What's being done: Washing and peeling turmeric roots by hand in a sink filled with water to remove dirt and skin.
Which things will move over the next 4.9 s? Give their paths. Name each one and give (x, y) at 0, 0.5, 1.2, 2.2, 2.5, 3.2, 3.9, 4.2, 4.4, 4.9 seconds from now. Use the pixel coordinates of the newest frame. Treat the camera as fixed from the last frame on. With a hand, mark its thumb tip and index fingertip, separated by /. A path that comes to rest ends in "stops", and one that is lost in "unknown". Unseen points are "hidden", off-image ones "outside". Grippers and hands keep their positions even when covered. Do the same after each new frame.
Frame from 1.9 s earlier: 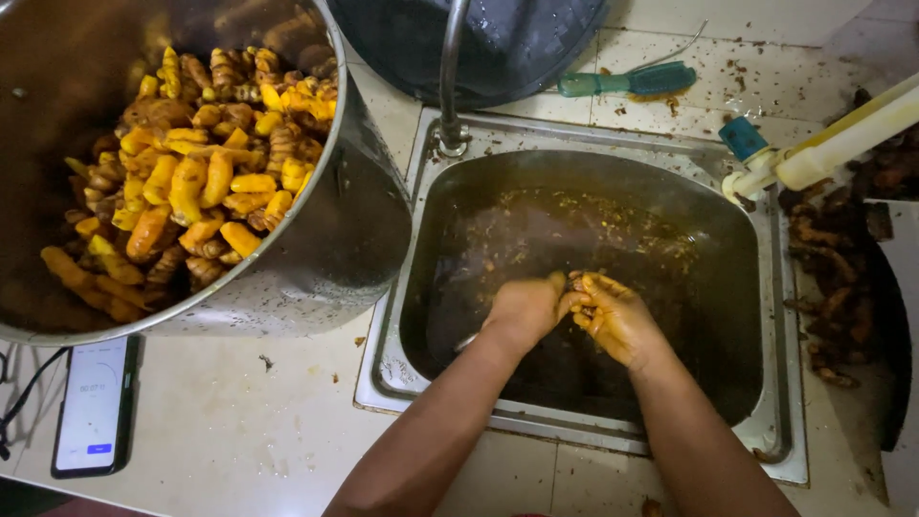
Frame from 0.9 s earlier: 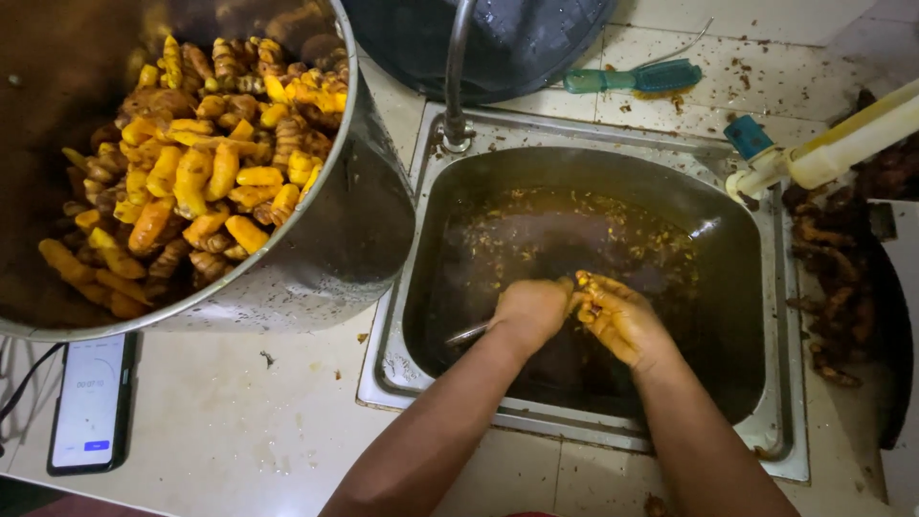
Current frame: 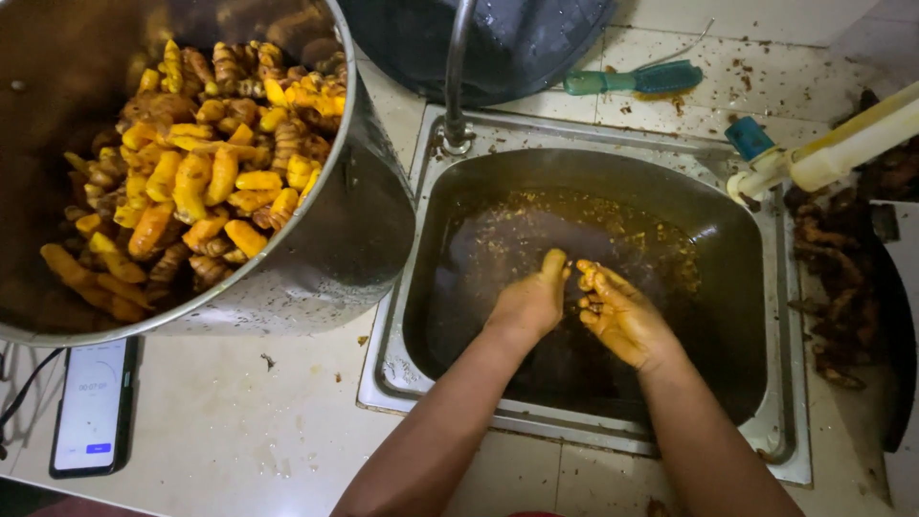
small metal knife: (485, 332) (481, 332) (486, 334) (486, 328) (550, 271) (489, 333) (492, 317) (491, 323) (489, 327) (488, 317)
left hand: (571, 279)/(562, 267) (577, 289)/(567, 278) (592, 299)/(568, 287) (577, 296)/(564, 294) (556, 275)/(553, 277) (581, 295)/(571, 286) (572, 303)/(566, 300) (582, 303)/(563, 287) (579, 299)/(564, 294) (588, 300)/(569, 296)
right hand: (595, 279)/(584, 266) (583, 287)/(581, 272) (594, 286)/(591, 285) (595, 278)/(586, 273) (599, 279)/(591, 265) (598, 279)/(591, 280) (590, 283)/(588, 288) (590, 282)/(587, 282) (589, 287)/(587, 285) (592, 284)/(585, 277)

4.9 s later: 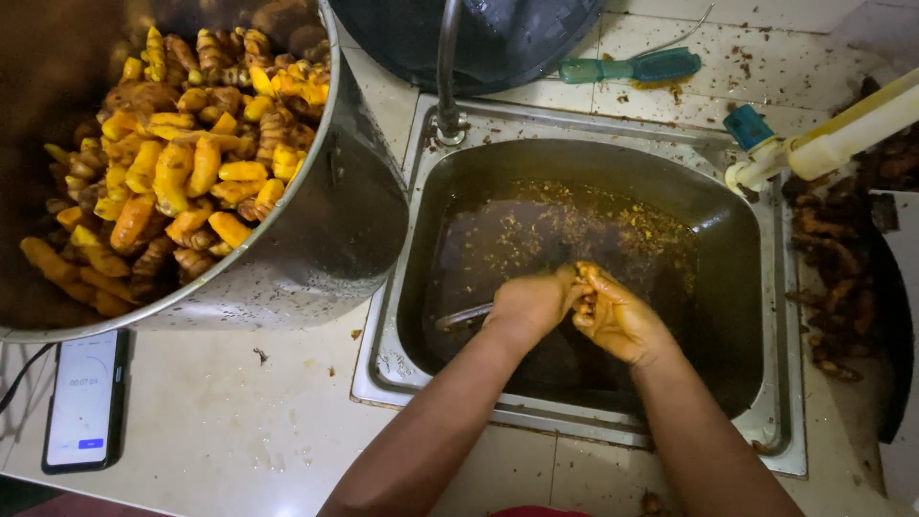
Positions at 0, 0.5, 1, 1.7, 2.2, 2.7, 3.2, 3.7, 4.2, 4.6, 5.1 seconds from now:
small metal knife: (484, 309) (481, 317) (482, 307) (482, 316) (480, 329) (485, 311) (505, 294) (524, 280) (541, 266) (535, 293) (566, 316)
knobby turmeric root: (584, 283) (584, 286) (587, 290) (583, 286) (589, 300) (590, 285) (584, 291) (567, 290) (550, 289) (562, 288) (602, 314)
left hand: (584, 290)/(565, 287) (583, 294)/(563, 280) (567, 291)/(566, 280) (580, 297)/(562, 275) (586, 303)/(567, 293) (576, 290)/(559, 286) (526, 296)/(520, 287) (516, 307)/(516, 295) (538, 284)/(538, 267) (557, 273)/(556, 254) (597, 338)/(577, 301)
right hand: (589, 274)/(581, 268) (589, 278)/(581, 273) (590, 275)/(584, 277) (587, 281)/(586, 278) (590, 286)/(585, 285) (594, 277)/(588, 273) (580, 286)/(579, 277) (548, 296)/(541, 278) (554, 279)/(550, 271) (570, 282)/(567, 266) (610, 321)/(605, 301)

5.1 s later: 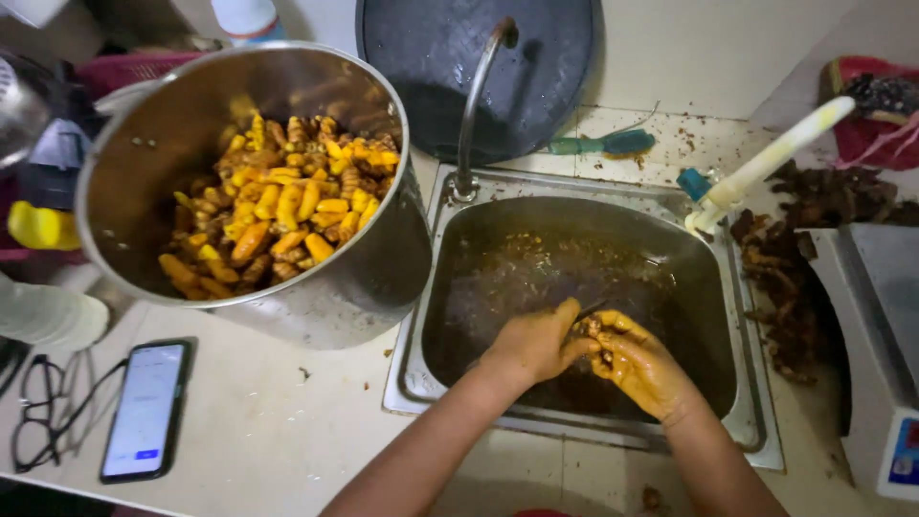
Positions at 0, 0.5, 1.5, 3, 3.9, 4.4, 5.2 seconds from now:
small metal knife: (563, 330) (485, 372) hidden (486, 353) (466, 349) (470, 346) (472, 357)
knobby turmeric root: (593, 333) (588, 345) (638, 340) (613, 336) (602, 340) (602, 335) (598, 353)
left hand: (589, 345)/(572, 320) (572, 358)/(567, 340) (614, 352)/(604, 345) (607, 360)/(591, 334) (608, 371)/(566, 334) (602, 361)/(570, 340) (601, 371)/(573, 363)
right hand: (601, 338)/(595, 322) (594, 343)/(588, 330) (653, 345)/(624, 322) (619, 340)/(606, 326) (614, 350)/(606, 329) (608, 343)/(600, 328) (605, 352)/(593, 341)

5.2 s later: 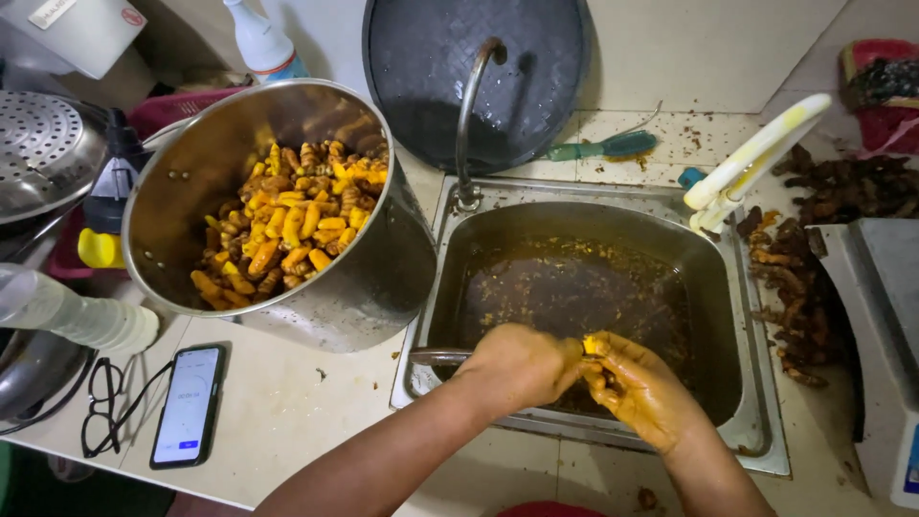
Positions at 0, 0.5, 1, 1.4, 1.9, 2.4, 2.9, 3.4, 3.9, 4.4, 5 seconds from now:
left hand: (587, 368)/(563, 362) (586, 370)/(548, 331) (589, 354)/(554, 337) (582, 355)/(561, 339) (599, 361)/(559, 333) (597, 359)/(559, 327) (599, 366)/(569, 345) (598, 371)/(558, 329) (587, 368)/(560, 357) (588, 377)/(562, 373) (581, 368)/(553, 360)
right hand: (599, 351)/(588, 340) (603, 340)/(581, 335) (598, 343)/(584, 347) (601, 337)/(587, 338) (607, 333)/(599, 329) (609, 337)/(597, 329) (611, 336)/(597, 337) (608, 343)/(593, 331) (602, 346)/(589, 333) (602, 357)/(584, 346) (603, 348)/(588, 342)

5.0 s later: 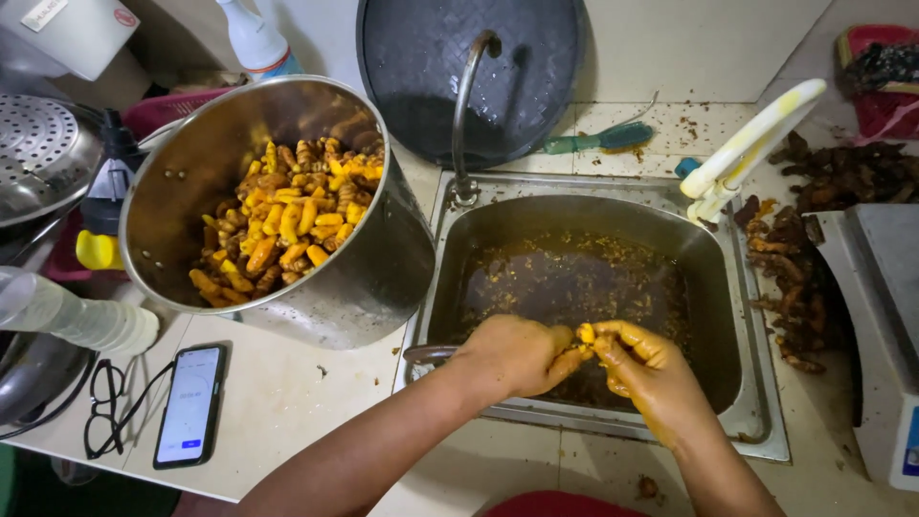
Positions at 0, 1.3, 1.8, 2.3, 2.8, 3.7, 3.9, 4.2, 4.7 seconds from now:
small metal knife: (454, 353) (460, 344) (459, 337) (457, 345) (456, 347) (600, 324) hidden hidden hidden
knobby turmeric root: (587, 336) (591, 338) (586, 332) (596, 330) (591, 325) (610, 322) (608, 328) (600, 305) (590, 293)
left hand: (581, 358)/(552, 350) (593, 359)/(554, 330) (587, 356)/(549, 329) (589, 355)/(550, 332) (581, 344)/(549, 336) (603, 342)/(597, 318) (588, 346)/(588, 323) (550, 303)/(558, 284) (524, 300)/(528, 278)
right hand: (602, 338)/(587, 332) (604, 337)/(592, 332) (596, 334)/(585, 331) (605, 332)/(590, 313) (597, 328)/(588, 317) (623, 318)/(615, 307) (613, 320)/(608, 311) (603, 312)/(601, 300) unknown

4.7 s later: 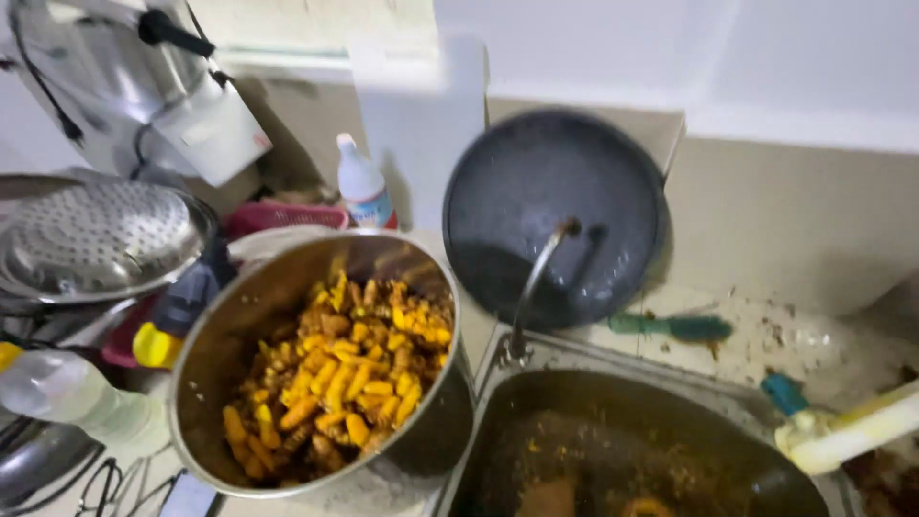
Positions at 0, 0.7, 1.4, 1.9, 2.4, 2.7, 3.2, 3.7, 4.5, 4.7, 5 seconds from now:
small metal knife: hidden hidden hidden hidden hidden outside outside outside outside (587, 515) outside
knobby turmeric root: (644, 513) (629, 482) (628, 480) (625, 483) (626, 488) (638, 475) (445, 306) hidden hidden hidden hidden
left hand: (560, 487)/(567, 458) (617, 494)/(620, 464) (613, 480)/(623, 466) (610, 479)/(616, 468) (616, 488)/(619, 476) (585, 449)/(585, 440) (528, 450)/(548, 451) outside/(605, 506) outside/(605, 499) outside/(603, 514) outside/(602, 513)

